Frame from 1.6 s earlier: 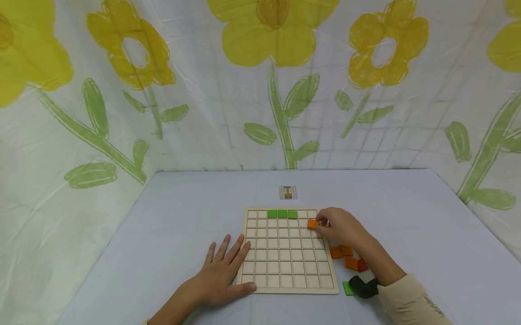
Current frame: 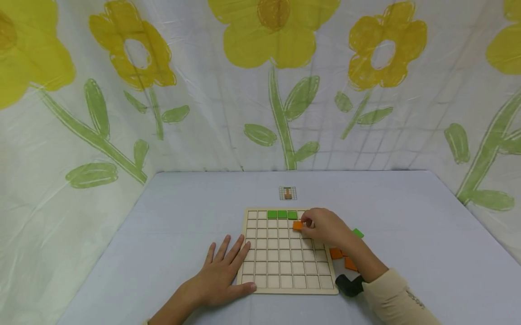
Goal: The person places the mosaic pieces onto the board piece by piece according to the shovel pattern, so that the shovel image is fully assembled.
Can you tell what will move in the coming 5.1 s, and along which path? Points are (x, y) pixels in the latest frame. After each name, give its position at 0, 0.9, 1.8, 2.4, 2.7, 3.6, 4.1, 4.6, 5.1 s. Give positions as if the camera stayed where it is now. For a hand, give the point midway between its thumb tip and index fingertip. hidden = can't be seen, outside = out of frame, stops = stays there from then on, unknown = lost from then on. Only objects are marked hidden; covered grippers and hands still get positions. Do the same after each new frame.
orange square tile: (298, 226) (287, 225) (283, 224) stops
right hand: (299, 228) (288, 226) (284, 226) (287, 226) (285, 226) (294, 230) (322, 232) (342, 236) (351, 239)

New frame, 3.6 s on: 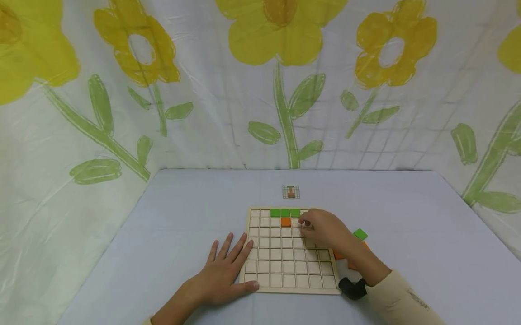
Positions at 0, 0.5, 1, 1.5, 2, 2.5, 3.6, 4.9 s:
orange square tile: (363, 247) (363, 247) (363, 247) (363, 247) (363, 247) (363, 247) (363, 245) (340, 240)
right hand: (297, 229) (326, 232) (346, 236) (354, 239) (356, 240) (354, 248) (358, 248) (336, 241)

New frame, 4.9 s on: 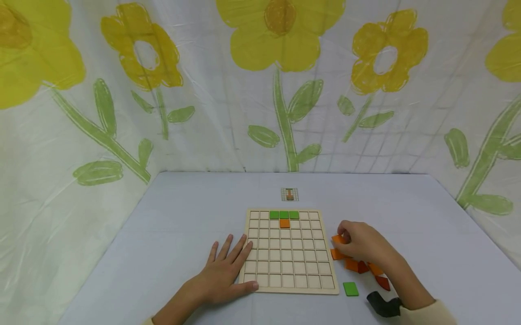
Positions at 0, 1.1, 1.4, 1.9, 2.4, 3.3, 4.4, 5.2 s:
orange square tile: (338, 239) (324, 238) (321, 237) (314, 236) (308, 236) (295, 235) (284, 233) (284, 233)
right hand: (333, 242) (320, 241) (317, 239) (310, 238) (305, 238) (292, 237) (283, 236) (290, 245)

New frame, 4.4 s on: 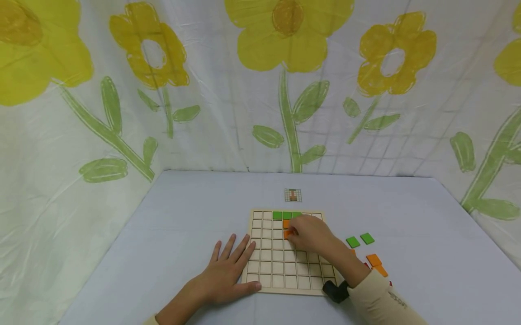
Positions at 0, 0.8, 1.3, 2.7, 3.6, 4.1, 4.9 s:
right hand: (286, 237) (293, 246) (319, 256) (344, 261) (345, 262) (346, 258) (335, 259)

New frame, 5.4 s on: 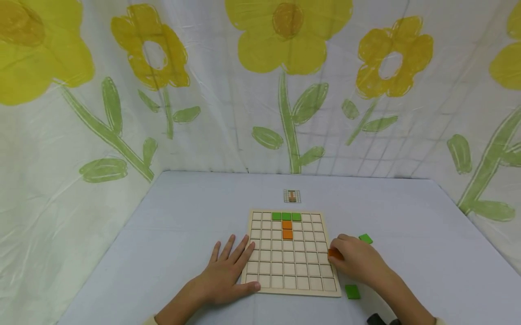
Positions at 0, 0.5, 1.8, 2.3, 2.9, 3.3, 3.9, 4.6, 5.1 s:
orange square tile: (334, 253) (326, 251) (312, 248) (304, 247) (294, 246) (288, 245) stops
right hand: (327, 257) (320, 256) (307, 254) (299, 253) (290, 251) (285, 249) (284, 248) (322, 250) (331, 257)

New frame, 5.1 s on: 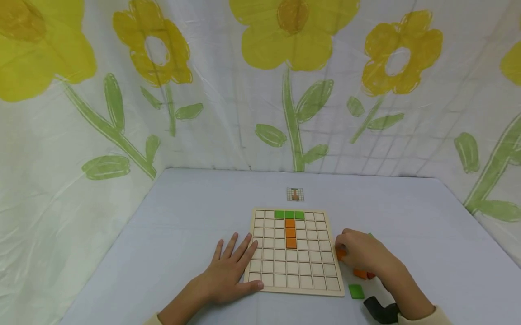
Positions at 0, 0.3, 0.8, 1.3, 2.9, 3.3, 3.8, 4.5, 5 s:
orange square tile: (341, 254) (341, 253) (339, 250) (335, 250) (330, 252) (330, 251) (330, 252) (329, 251) (326, 251)
right hand: (334, 257) (336, 256) (335, 254) (330, 256) (326, 255) stops

